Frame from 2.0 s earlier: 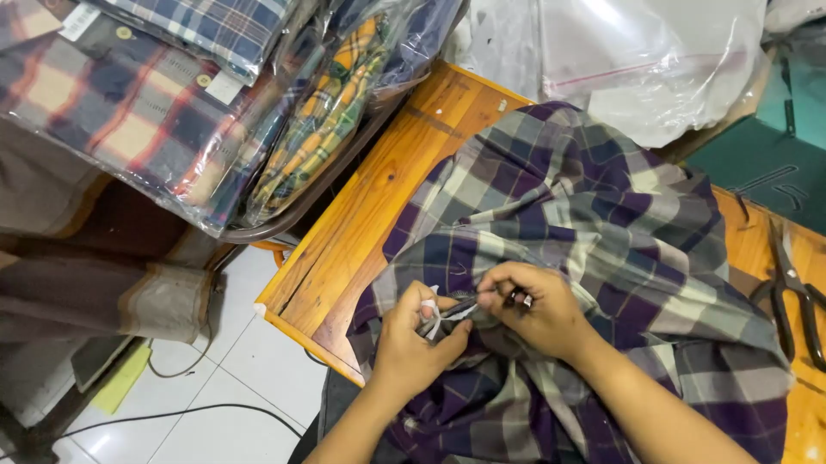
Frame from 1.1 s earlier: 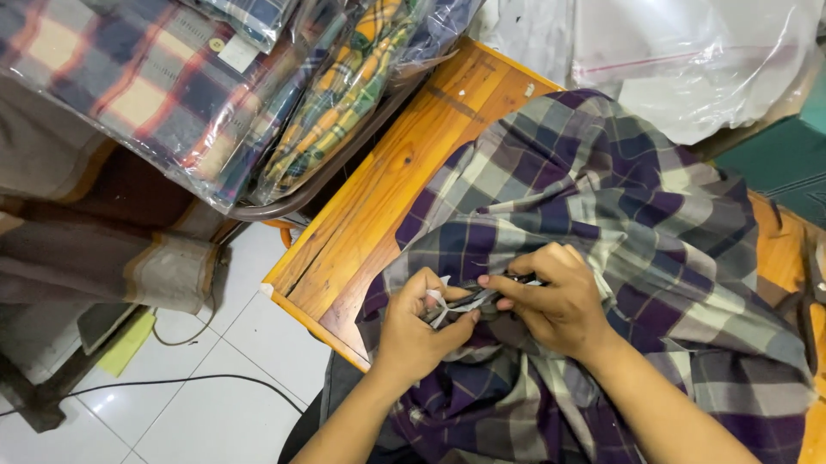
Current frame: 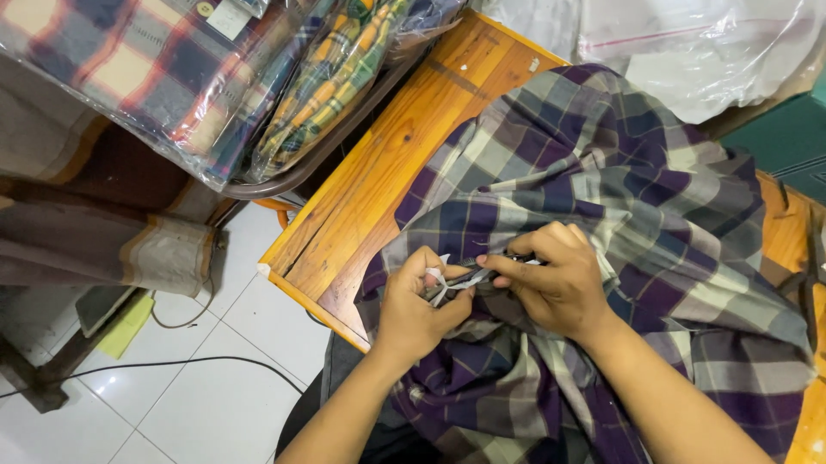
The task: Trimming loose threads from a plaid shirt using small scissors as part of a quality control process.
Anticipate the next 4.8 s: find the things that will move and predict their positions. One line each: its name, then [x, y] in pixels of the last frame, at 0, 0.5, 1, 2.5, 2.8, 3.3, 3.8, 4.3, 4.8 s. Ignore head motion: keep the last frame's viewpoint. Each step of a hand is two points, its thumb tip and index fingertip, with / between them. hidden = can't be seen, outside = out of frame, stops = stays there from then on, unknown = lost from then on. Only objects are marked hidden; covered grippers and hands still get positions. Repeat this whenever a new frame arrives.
purple and grey plaid shirt: [587, 260] [590, 260] [592, 261] [594, 260] [595, 262] [593, 262] [605, 266] [613, 272] [614, 273]
small thread snips with black blades: [520, 258] [523, 259] [521, 259] [529, 247] [535, 275] [504, 322] [508, 327] hidden hidden
white fabric strip: [438, 282] [440, 280] [436, 278] [430, 271] [427, 270] [425, 266] [408, 249] [406, 236] [400, 243]
left hand: [473, 295]/[443, 291] [473, 291]/[442, 291] [470, 293]/[444, 286] [462, 281]/[436, 274] [465, 277]/[431, 276] [443, 269]/[424, 271] [449, 259]/[465, 238] [467, 267]/[463, 272] [455, 267]/[460, 273]
right hand: [495, 278]/[488, 263] [492, 276]/[486, 262] [491, 275]/[487, 266] [499, 263]/[490, 245] [491, 292]/[493, 252] [501, 294]/[477, 286] [522, 303]/[479, 289] [522, 309]/[485, 293] [529, 311]/[487, 295]

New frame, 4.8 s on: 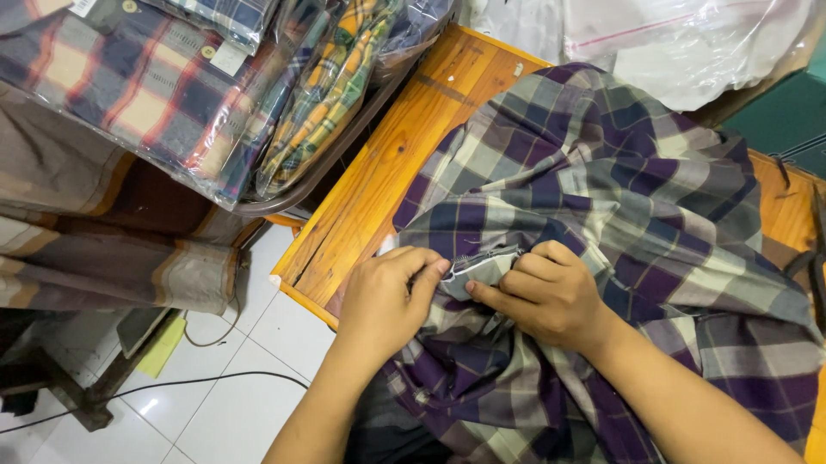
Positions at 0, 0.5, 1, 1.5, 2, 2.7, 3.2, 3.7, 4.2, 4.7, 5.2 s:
white fabric strip: [388, 246] [387, 250] [387, 247] [390, 256] [388, 246] [387, 249] [387, 262] [389, 269] [384, 266] [389, 269] [390, 269]
left hand: [440, 265]/[446, 271] [445, 283]/[448, 284] [451, 282]/[441, 282] [449, 284]/[442, 296] [438, 275]/[441, 280] [433, 277]/[439, 281] [442, 299]/[449, 301] [450, 308]/[452, 305] [438, 286]/[450, 295] [450, 319]/[450, 314] [425, 298]/[424, 313]
right hand: [505, 300]/[470, 289] [499, 304]/[468, 292] [489, 294]/[469, 293] [490, 298]/[469, 293] [500, 308]/[481, 297] [515, 307]/[477, 293] [495, 339]/[460, 306] [491, 329]/[459, 319] [487, 304]/[471, 309] [491, 300]/[469, 309] [480, 306]/[473, 313]

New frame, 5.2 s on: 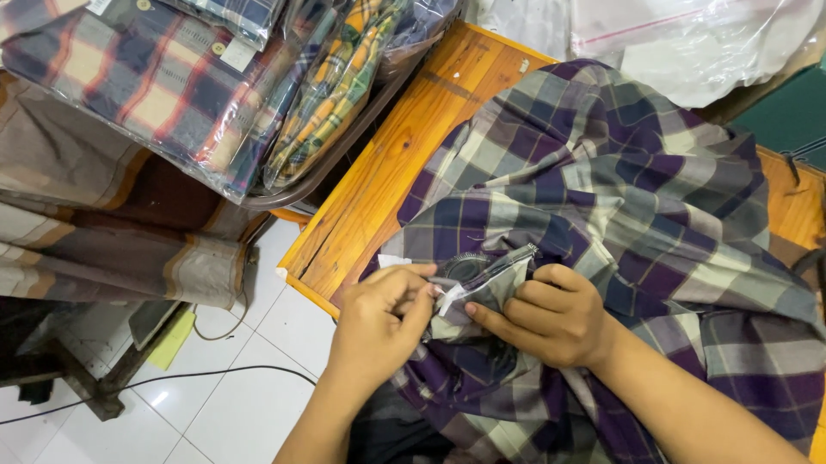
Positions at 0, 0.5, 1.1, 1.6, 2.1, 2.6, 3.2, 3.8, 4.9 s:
small thread snips with black blades: hidden hidden hidden hidden [537, 290] [544, 277] [540, 278] [540, 278] [537, 261]
white fabric strip: [394, 263] [396, 264] [396, 267] [390, 262] [393, 267] [398, 265] [411, 261] [406, 255] [395, 255]
left hand: [428, 291]/[427, 306] [444, 311]/[437, 309] [443, 307]/[446, 307] [431, 294]/[435, 297] [455, 318]/[451, 315] [473, 300]/[462, 294] [471, 297]/[470, 274] [460, 291]/[467, 272] [456, 289]/[468, 292]
right hand: [482, 299]/[475, 306] [480, 302]/[472, 305] [485, 297]/[474, 304] [477, 326]/[475, 315] [483, 291]/[475, 286] [494, 282]/[493, 291] [496, 274]/[492, 284] [500, 296]/[493, 250] [501, 276]/[488, 269]

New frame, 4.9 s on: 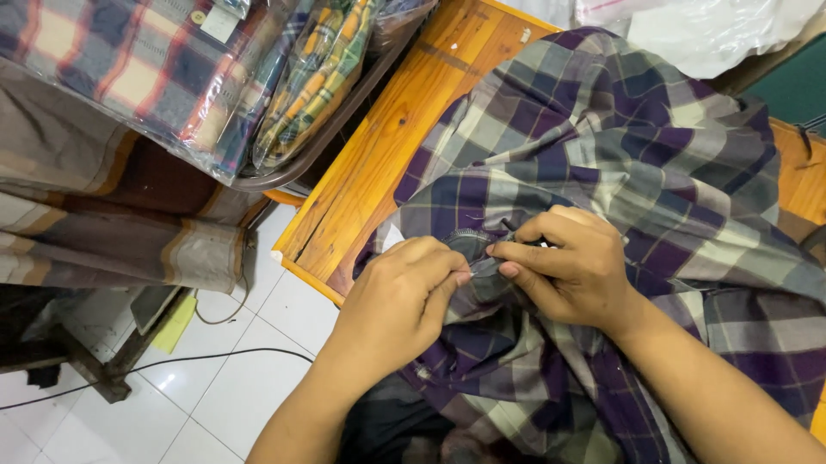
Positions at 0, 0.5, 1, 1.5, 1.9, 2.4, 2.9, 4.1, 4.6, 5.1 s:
small thread snips with black blades: [542, 244] [542, 244] [535, 248] [527, 250] [535, 246] [525, 252] [532, 247] [526, 251] [528, 251] [518, 256]
left hand: [457, 274]/[469, 276] [460, 265]/[466, 273] [462, 270]/[468, 277] [460, 268]/[463, 274] [456, 265]/[460, 276] [456, 262]/[460, 273] [453, 261]/[457, 268] [451, 259]/[457, 268] [445, 271]/[446, 275] [439, 281]/[445, 282]
right hand: [503, 259]/[490, 252] [502, 262]/[491, 256] [491, 268]/[486, 258] [484, 267]/[476, 258] [494, 263]/[484, 257] [483, 267]/[473, 260] [490, 261]/[476, 251] [485, 262]/[471, 249] [482, 262]/[472, 250] [476, 271]/[471, 258]

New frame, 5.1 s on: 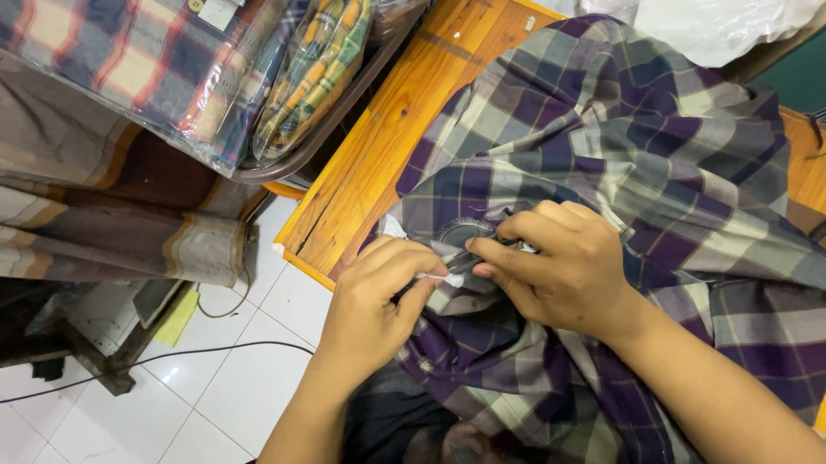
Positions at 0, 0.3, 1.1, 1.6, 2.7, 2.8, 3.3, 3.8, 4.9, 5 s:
purple and grey plaid shirt: [601, 229] [598, 228] [598, 232] [595, 241] [591, 246] [589, 246] [588, 248] [581, 255] [593, 244] [592, 242]
small thread snips with black blades: [521, 246] [514, 246] hidden hidden hidden hidden hidden [592, 196] [583, 216] [584, 216]
white fabric strip: [392, 228] [390, 229] [387, 231] [385, 228] [384, 231] [384, 232] [385, 234] [239, 267] hidden hidden
left hand: [441, 271]/[448, 272] [437, 272]/[446, 274] [431, 268]/[440, 271] [426, 264]/[432, 266] [409, 265]/[415, 266] [407, 265]/[415, 268] [404, 265]/[411, 270] [210, 267]/[219, 240] [236, 286]/[136, 217] [234, 281]/[210, 227]
right hand: [479, 261]/[473, 248] [476, 262]/[470, 250] [453, 260]/[459, 248] [452, 258]/[454, 247] [434, 264]/[441, 251] [432, 264]/[443, 251] [425, 266]/[434, 256] [563, 207]/[554, 191] [536, 234]/[583, 228] [535, 235]/[585, 227]

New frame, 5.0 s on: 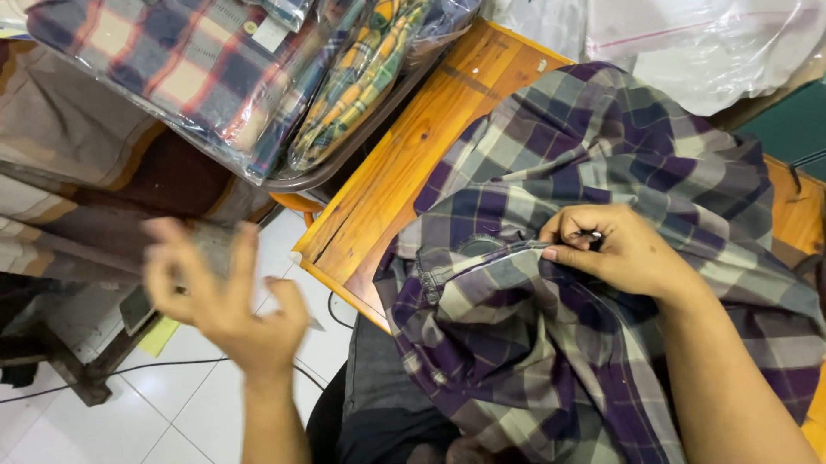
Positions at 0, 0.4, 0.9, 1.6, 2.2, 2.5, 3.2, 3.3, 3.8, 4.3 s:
small thread snips with black blades: [591, 237] [585, 236] [606, 234] [601, 228] [602, 222] [596, 210] [585, 209] [586, 210] [580, 216] [579, 211]
left hand: [260, 279]/[248, 225] [442, 279]/[460, 264] [420, 265]/[416, 276] [417, 272]/[427, 294] [553, 284]/[533, 255] [524, 252]/[536, 246] [516, 259]/[544, 258] [516, 260]/[539, 261] [527, 264]/[506, 253] [511, 253]/[516, 263]
right hand: [545, 252]/[592, 247] [541, 254]/[589, 248] [557, 255]/[609, 247] [549, 241]/[600, 248] [547, 240]/[597, 245] [540, 238]/[587, 238] [531, 239]/[579, 236] [532, 239]/[579, 236] [523, 242]/[570, 244] [526, 236]/[568, 233]

